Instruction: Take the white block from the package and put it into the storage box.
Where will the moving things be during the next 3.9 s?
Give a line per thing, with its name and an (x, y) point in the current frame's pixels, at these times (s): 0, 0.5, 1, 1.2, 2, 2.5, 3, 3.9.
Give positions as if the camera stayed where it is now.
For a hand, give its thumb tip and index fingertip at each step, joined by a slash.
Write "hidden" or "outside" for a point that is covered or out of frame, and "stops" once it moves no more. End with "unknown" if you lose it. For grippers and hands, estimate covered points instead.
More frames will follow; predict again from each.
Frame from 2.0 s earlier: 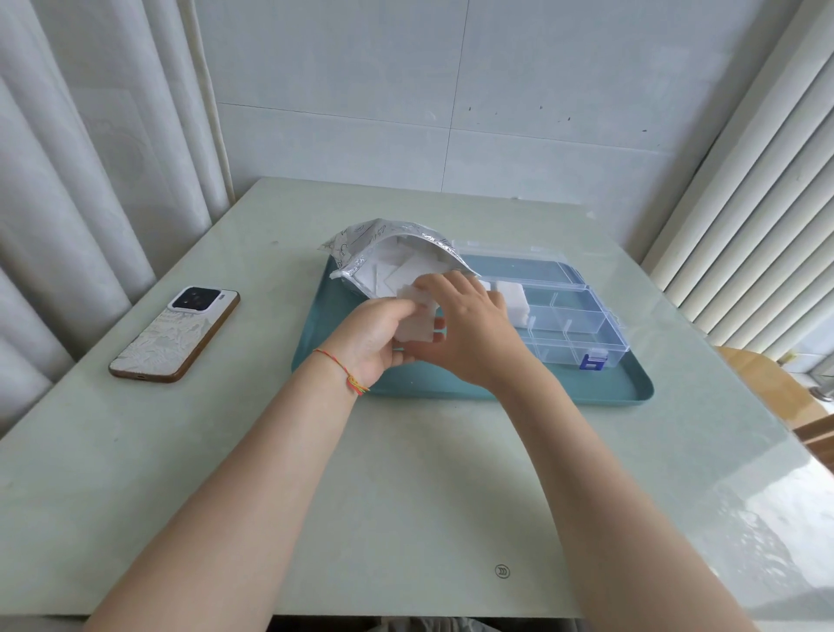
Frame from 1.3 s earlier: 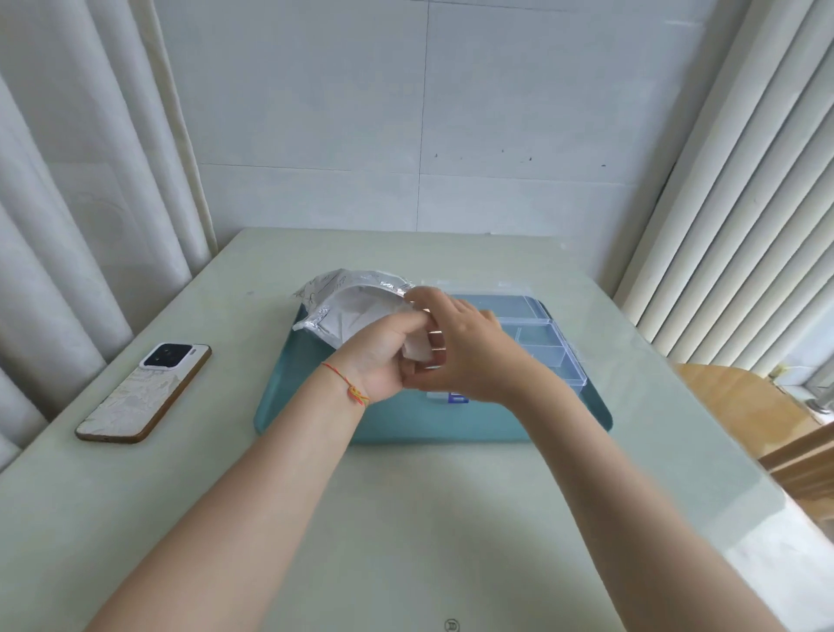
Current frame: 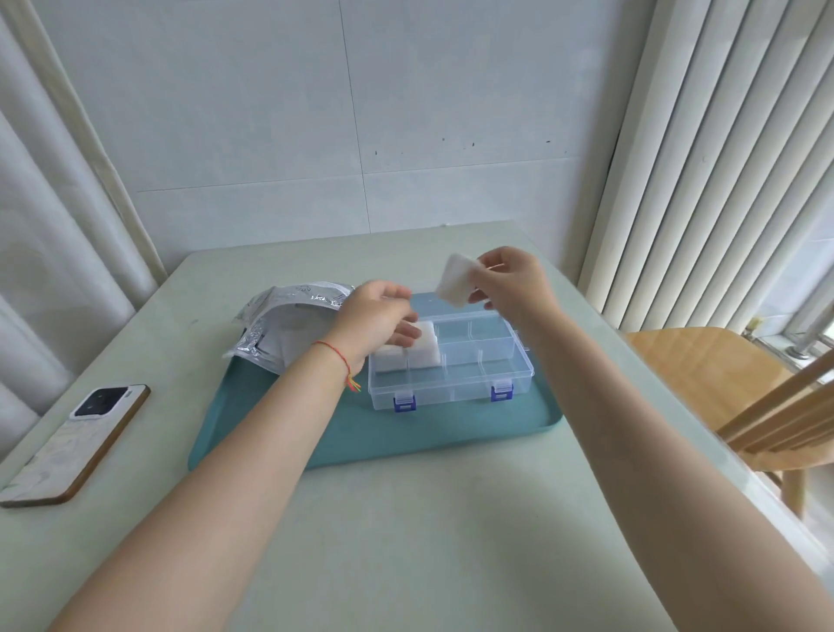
stack of white pads: (457, 280) (452, 339) (458, 348) (459, 348) (445, 353) (445, 353) (445, 353) hidden
left hand: (402, 310)/(411, 299) (433, 296)/(431, 312) (433, 297)/(428, 320) (431, 298)/(429, 321) (248, 353)/(254, 328) (246, 350)/(250, 323) (245, 347)/(259, 332) (326, 355)/(332, 367)
right hand: (471, 273)/(471, 272) (464, 323)/(464, 321) (470, 326)/(467, 324) (469, 323)/(470, 332) (327, 355)/(316, 305) (331, 346)/(310, 324) (326, 334)/(333, 338) (400, 337)/(397, 350)

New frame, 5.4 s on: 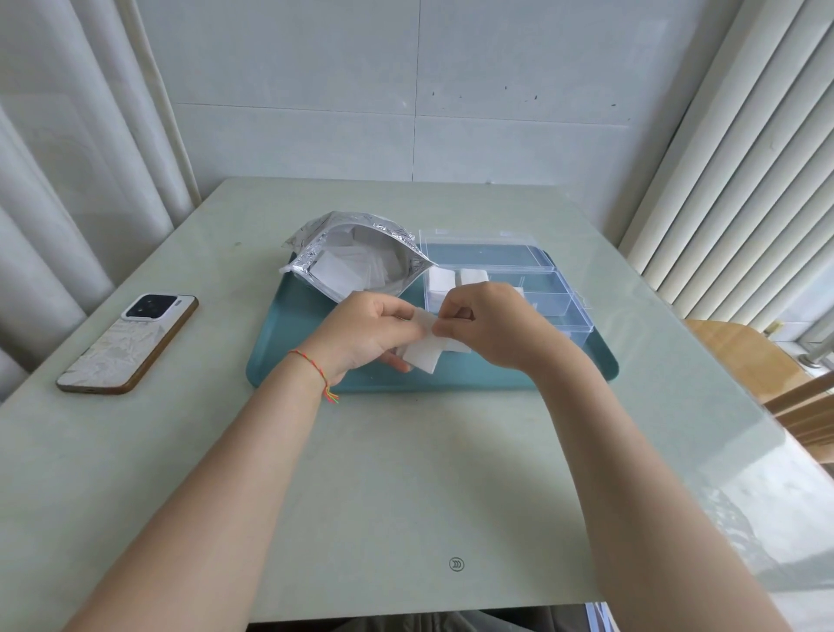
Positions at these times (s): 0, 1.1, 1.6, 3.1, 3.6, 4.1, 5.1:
stack of white pads: (429, 341) (413, 284) (419, 295) (418, 287) (432, 277) (513, 272) (515, 296)
left hand: (421, 333)/(433, 327) (404, 300)/(418, 278) (409, 300)/(425, 288) (408, 288)/(398, 294) (426, 277)/(411, 273) (482, 258)/(492, 249) (490, 274)/(481, 298)
right hand: (435, 323)/(440, 328) (430, 290)/(439, 299) (435, 290)/(435, 289) (430, 291)/(431, 290) (444, 265)/(447, 277) (527, 268)/(533, 259) (529, 267)/(540, 268)

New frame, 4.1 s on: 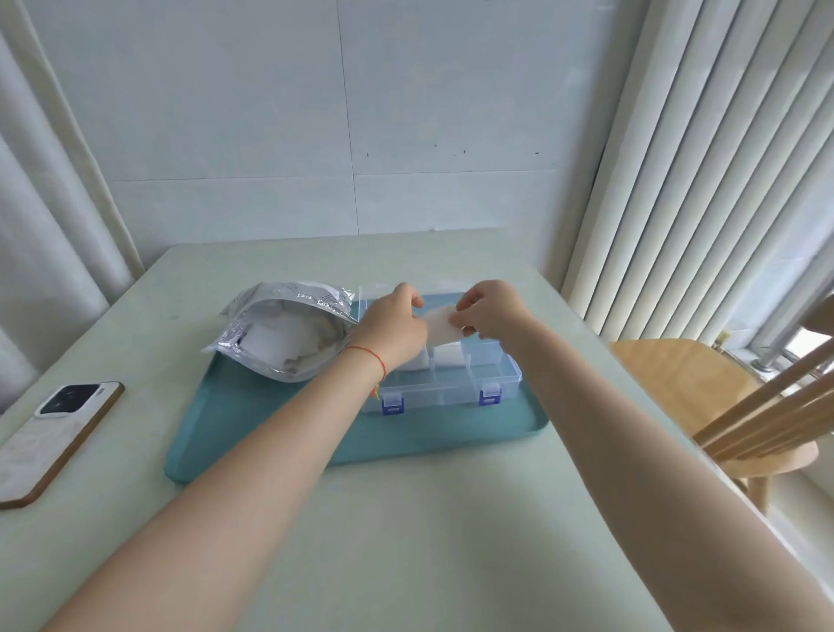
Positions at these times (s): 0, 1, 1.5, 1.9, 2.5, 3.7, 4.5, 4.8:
silver foil pouch: (284, 330) (284, 330) (277, 324) (270, 320) (269, 315) (278, 322) stops
stack of white pads: (442, 327) (447, 350) (439, 351) (439, 351) (439, 351) hidden hidden hidden
stack of white pads: hidden hidden hidden hidden hidden (343, 378) (330, 365) (337, 361)
left hand: (409, 317)/(420, 305) (420, 330)/(416, 354) (231, 359)/(245, 340) (224, 361)/(226, 325) (229, 356)/(226, 323) (361, 360)/(383, 343) (368, 337)/(370, 331) (376, 346)/(377, 329)
right hand: (456, 321)/(460, 312) (459, 319)/(466, 321) (301, 349)/(302, 344) (299, 347)/(291, 316) (274, 344)/(279, 344) (334, 413)/(337, 326) (325, 391)/(314, 292) (330, 376)/(313, 285)

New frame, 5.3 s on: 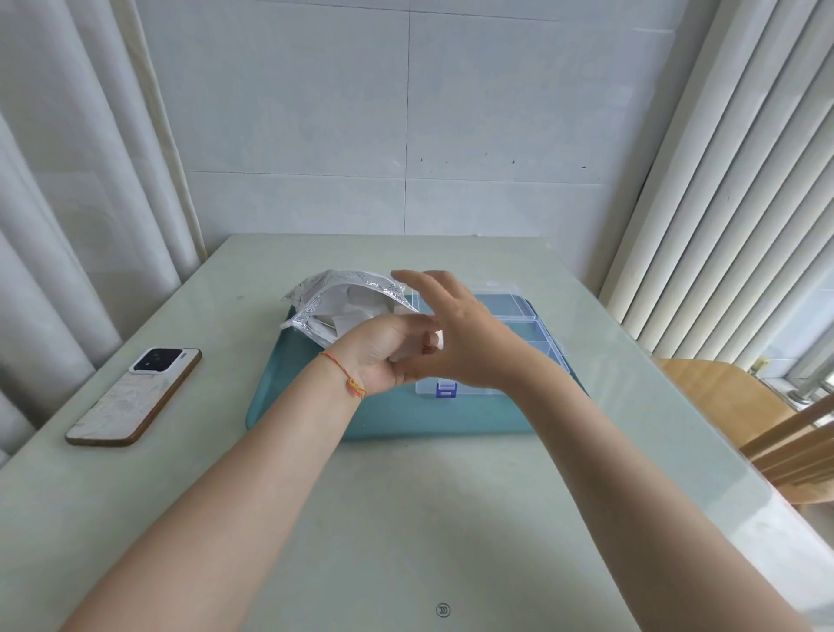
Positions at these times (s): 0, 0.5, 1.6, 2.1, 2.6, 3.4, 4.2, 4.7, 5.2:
stack of white pads: (427, 341) (431, 325) (496, 345) (495, 341) (495, 341) hidden hidden hidden hidden
stack of white pads: hidden hidden hidden hidden hidden (417, 322) (455, 334) (446, 332) (444, 334)
left hand: (443, 326)/(439, 326) (447, 333)/(457, 326) (472, 323)/(483, 324) (345, 316)/(357, 323) (316, 336)/(327, 331) (428, 294)/(449, 292) (454, 312)/(456, 316) (451, 279)/(467, 303) (456, 272)/(477, 303)
right hand: (406, 353)/(398, 276) (447, 308)/(445, 310) (508, 334)/(501, 336) (388, 318)/(385, 319) (374, 319)/(375, 319) (441, 307)/(439, 316) (471, 312)/(476, 315) (479, 306)/(479, 304) (433, 374)/(448, 274)

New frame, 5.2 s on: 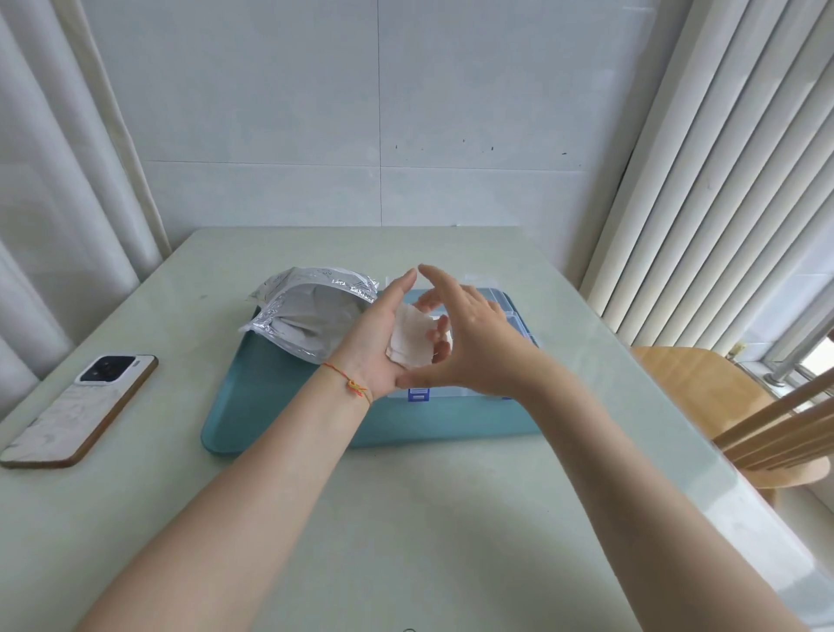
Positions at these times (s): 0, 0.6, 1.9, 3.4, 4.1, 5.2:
stack of white pads: (412, 336) (424, 339) (429, 331) (495, 309) (480, 317) (478, 344)
left hand: (424, 269)/(445, 303) (445, 278)/(458, 299) (442, 298)/(450, 310) (525, 273)/(525, 297) (465, 278)/(463, 302) (464, 322)/(455, 332)
right hand: (400, 381)/(416, 272) (409, 372)/(420, 248) (414, 354)/(424, 264) (509, 305)/(499, 290) (490, 304)/(491, 295) (488, 329)/(482, 337)

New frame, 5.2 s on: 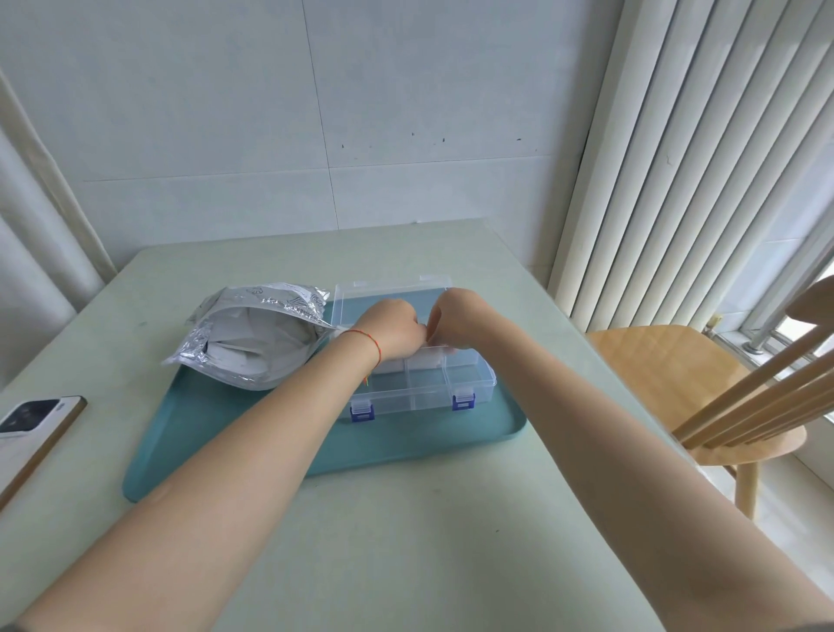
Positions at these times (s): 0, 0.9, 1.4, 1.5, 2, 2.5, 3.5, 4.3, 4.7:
silver foil pouch: (252, 335) (244, 329) (237, 319) (238, 317) (241, 325) (237, 332) (232, 333) (224, 330) (224, 330)
small white pad: hidden hidden hidden hidden (234, 326) (203, 357) (208, 352) (273, 364) (266, 341)
stack of white pads: hidden hidden hidden hidden hidden hidden hidden (311, 336) (309, 357)
left hand: (411, 330)/(399, 343) (181, 358)/(201, 357) (174, 357)/(188, 327) (174, 355)/(188, 319) (183, 345)/(202, 342) (189, 365)/(192, 384) (193, 357)/(201, 370) (267, 363)/(282, 344) (247, 354)/(279, 337)
right hand: (440, 333)/(436, 342) (261, 353)/(256, 352) (214, 320)/(243, 314) (219, 305)/(231, 319) (241, 348)/(248, 347) (280, 362)/(288, 320) (287, 331)/(292, 346) (313, 350)/(324, 360) (305, 368)/(321, 376)

